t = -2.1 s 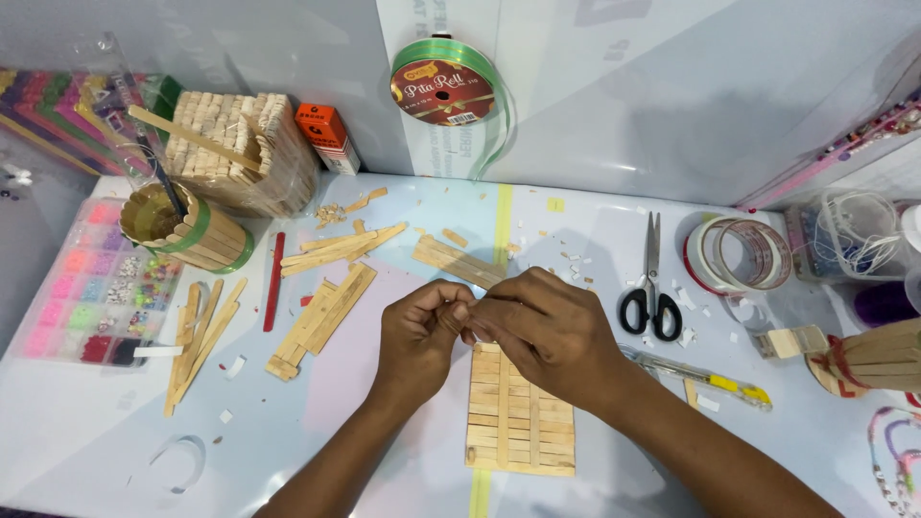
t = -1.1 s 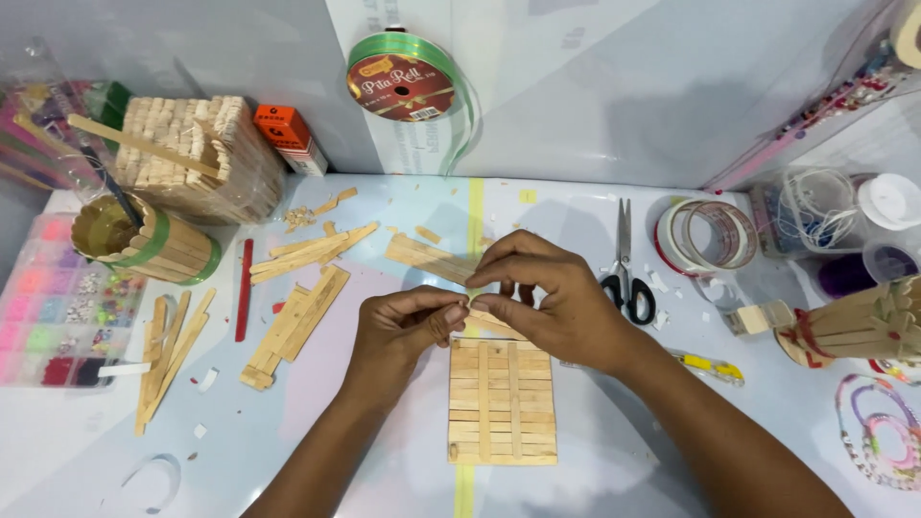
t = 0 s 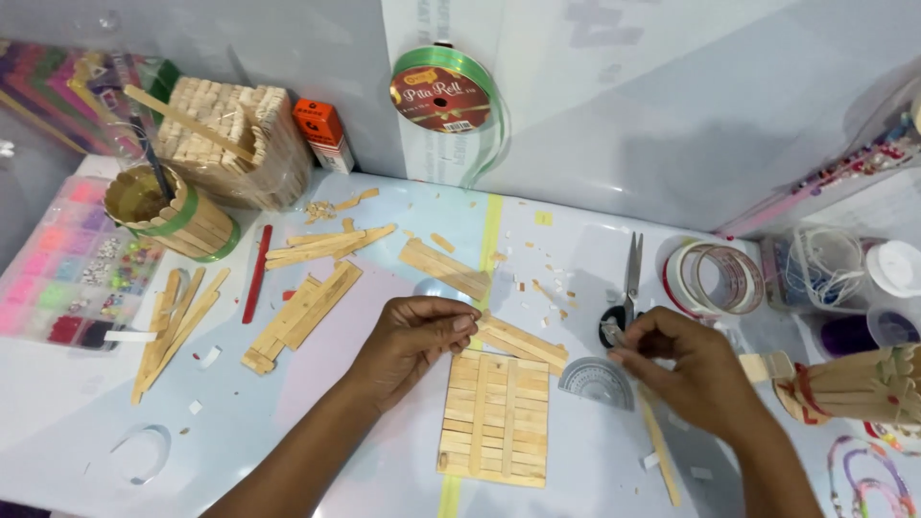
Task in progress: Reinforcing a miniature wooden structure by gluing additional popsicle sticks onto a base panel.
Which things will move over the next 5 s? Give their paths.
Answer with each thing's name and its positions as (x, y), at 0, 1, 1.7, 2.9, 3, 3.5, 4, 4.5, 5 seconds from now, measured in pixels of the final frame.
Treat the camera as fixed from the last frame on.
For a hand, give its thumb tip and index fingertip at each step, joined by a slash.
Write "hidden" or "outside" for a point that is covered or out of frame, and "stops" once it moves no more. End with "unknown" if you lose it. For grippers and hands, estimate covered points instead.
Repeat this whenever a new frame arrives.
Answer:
yellow utility knife: (616, 335) (506, 364) (509, 366) (510, 369) (511, 368) (510, 368) hidden hidden hidden
tiny wooden stick piece with tape: (476, 321) (493, 344) (496, 348) stops
left hand: (466, 328)/(473, 308) (487, 345)/(497, 337) (492, 350)/(500, 342) stops
right hand: (614, 361)/(626, 351) (517, 378)/(510, 350) stops

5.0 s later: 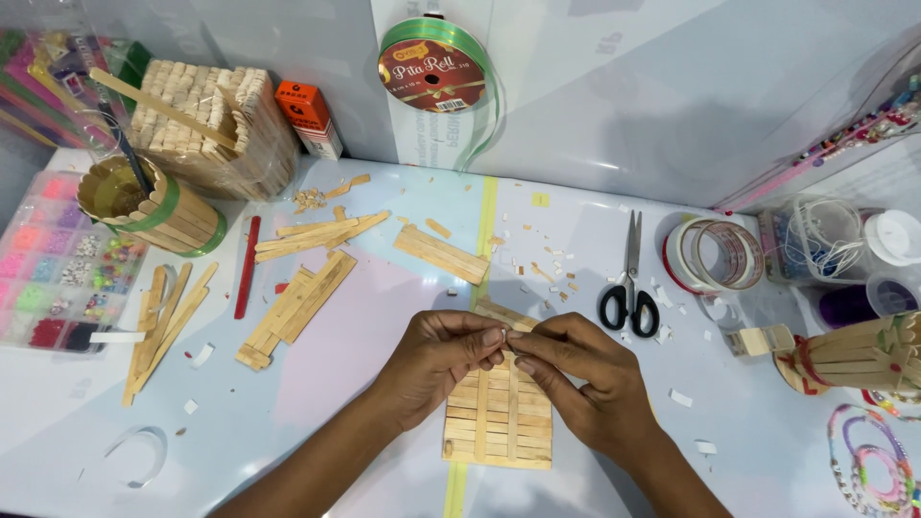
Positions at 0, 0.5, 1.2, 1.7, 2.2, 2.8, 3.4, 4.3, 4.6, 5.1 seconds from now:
yellow utility knife: hidden hidden hidden hidden (675, 311) (678, 363) stops
tiny wooden stick piece with tape: (504, 335) (504, 333) (506, 333) (512, 337) (486, 315) (461, 290) (458, 289) (474, 298) stops
left hand: (499, 337)/(510, 331) (500, 337)/(508, 330) (501, 337)/(510, 328) (506, 339)/(511, 329) (483, 318)/(490, 311) (455, 297)/(464, 284) (452, 291)/(462, 283) (470, 304)/(484, 295) (466, 302)/(474, 294) (464, 299)/(475, 294)
right hand: (523, 364)/(512, 333) (527, 362)/(516, 332) (524, 364)/(514, 332) (542, 356)/(531, 324) (660, 320)/(647, 296) (634, 299)/(633, 298) (532, 274)/(523, 266) (508, 275)/(503, 266) (499, 286)/(481, 278) (498, 298)/(485, 283)

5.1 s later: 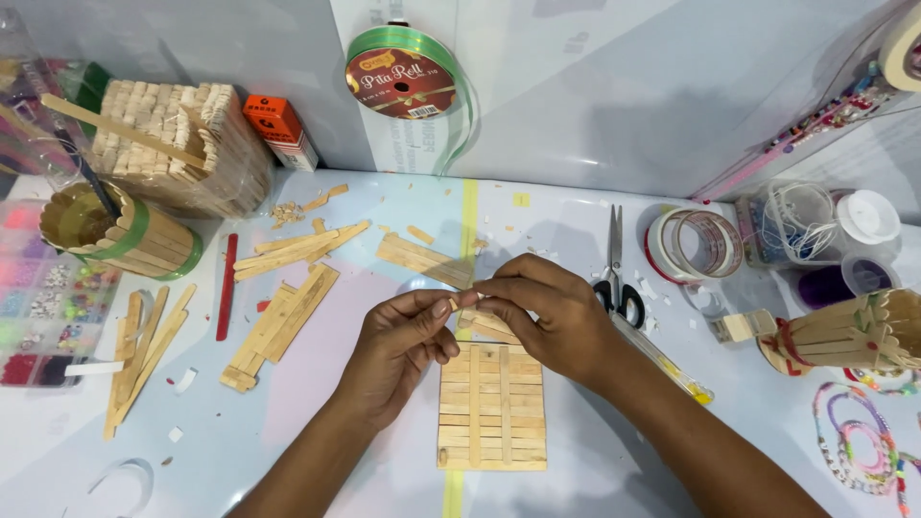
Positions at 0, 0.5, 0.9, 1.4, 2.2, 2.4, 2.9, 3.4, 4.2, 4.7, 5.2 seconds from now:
tiny wooden stick piece with tape: (453, 304) (458, 310) (447, 297) (444, 295) (438, 291) (439, 290) (441, 290) (436, 288) (443, 290) (455, 312) (452, 312)
left hand: (446, 306)/(458, 300) (451, 307)/(469, 302) (440, 298)/(457, 292) (439, 302)/(450, 293) (433, 297)/(444, 289) (435, 295)/(450, 289) (439, 299)/(451, 289) (430, 288)/(446, 281) (436, 291)/(451, 283) (448, 312)/(465, 307) (448, 314)/(465, 309)
right hand: (481, 303)/(466, 289) (487, 310)/(478, 300) (528, 286)/(518, 274) (518, 260)/(508, 256) (486, 221)/(487, 227) (478, 257)/(476, 257) (467, 281)/(466, 284) (463, 284)/(450, 274) (462, 286)/(450, 278) (460, 317)/(444, 305) (455, 316)/(441, 305)

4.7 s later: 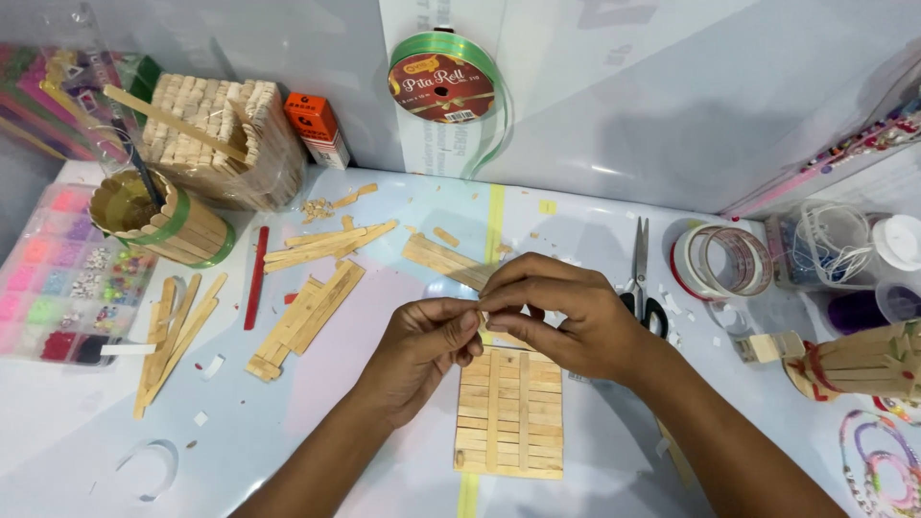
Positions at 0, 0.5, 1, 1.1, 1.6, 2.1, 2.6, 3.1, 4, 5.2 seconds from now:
yellow utility knife: hidden hidden hidden hidden hidden hidden hidden hidden (690, 373) (622, 372)
tiny wooden stick piece with tape: (482, 315) (480, 314) (479, 315) (479, 315) (486, 313) (485, 313) (479, 314) (487, 331) (498, 337) (484, 324)
left hand: (473, 315)/(490, 311) (474, 316)/(489, 313) (474, 315)/(489, 314) (474, 314)/(488, 313) (477, 316)/(493, 309) (478, 318)/(493, 309) (480, 318)/(490, 315) (494, 334)/(496, 336) (503, 338)/(506, 334) (479, 329)/(490, 322)
right hand: (490, 320)/(476, 307) (485, 318)/(473, 307) (484, 318)/(468, 308) (484, 318)/(468, 308) (491, 313)/(478, 305) (491, 313)/(477, 306) (489, 319)/(476, 315) (490, 335)/(482, 325) (505, 326)/(497, 321) (603, 369)/(591, 348)

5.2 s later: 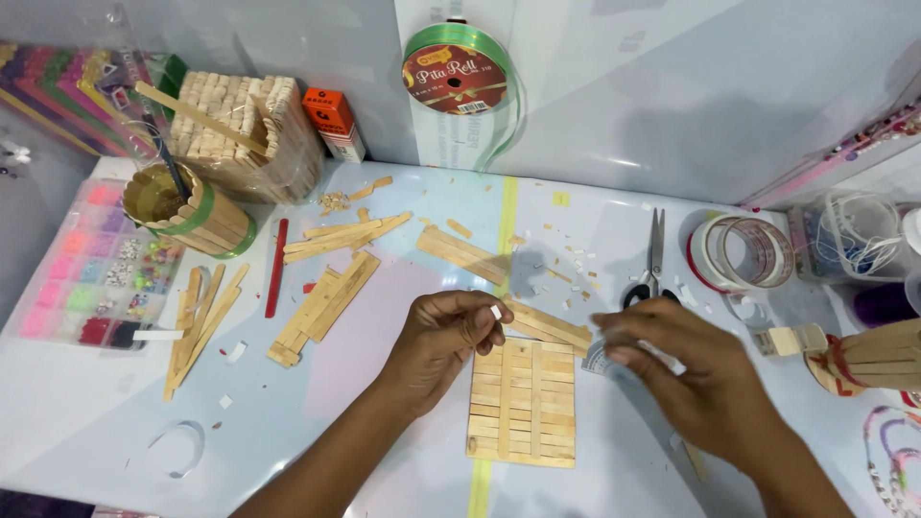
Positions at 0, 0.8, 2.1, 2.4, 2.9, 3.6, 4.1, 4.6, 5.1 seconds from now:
yellow utility knife: (633, 357) (524, 341) (521, 336) (520, 338) (521, 336) (527, 330) (612, 300) (748, 363) (776, 392)
right hand: (615, 356)/(603, 335) (552, 351)/(517, 319) (549, 347)/(515, 316) (548, 342)/(510, 318) (548, 344)/(509, 315) (546, 338)/(515, 308) (622, 311)/(592, 277) (723, 369)/(709, 342) (671, 331)/(668, 322)

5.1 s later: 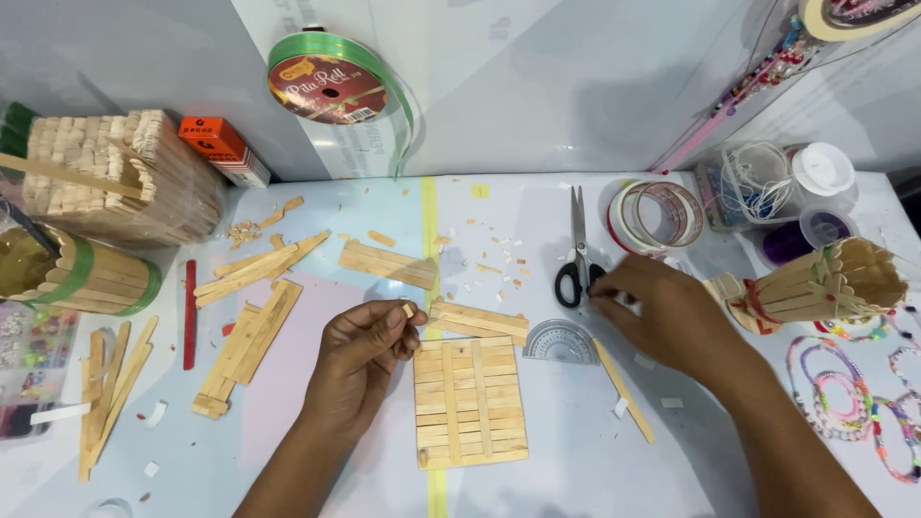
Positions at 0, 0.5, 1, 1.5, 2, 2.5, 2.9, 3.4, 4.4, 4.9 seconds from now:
yellow utility knife: (698, 347) (727, 371) stops
tiny wooden stick piece with tape: (407, 309) (402, 309) (410, 327) (410, 330) (409, 326) (409, 326) (405, 324) stops
right hand: (596, 306)/(593, 298) (516, 278)/(510, 276) (512, 284)/(516, 289) (538, 257)/(531, 255) (538, 278)/(535, 282) (536, 247)/(528, 249) (527, 232)/(512, 233) (529, 272)/(525, 266) (457, 244)/(448, 240) (448, 232)/(446, 238)

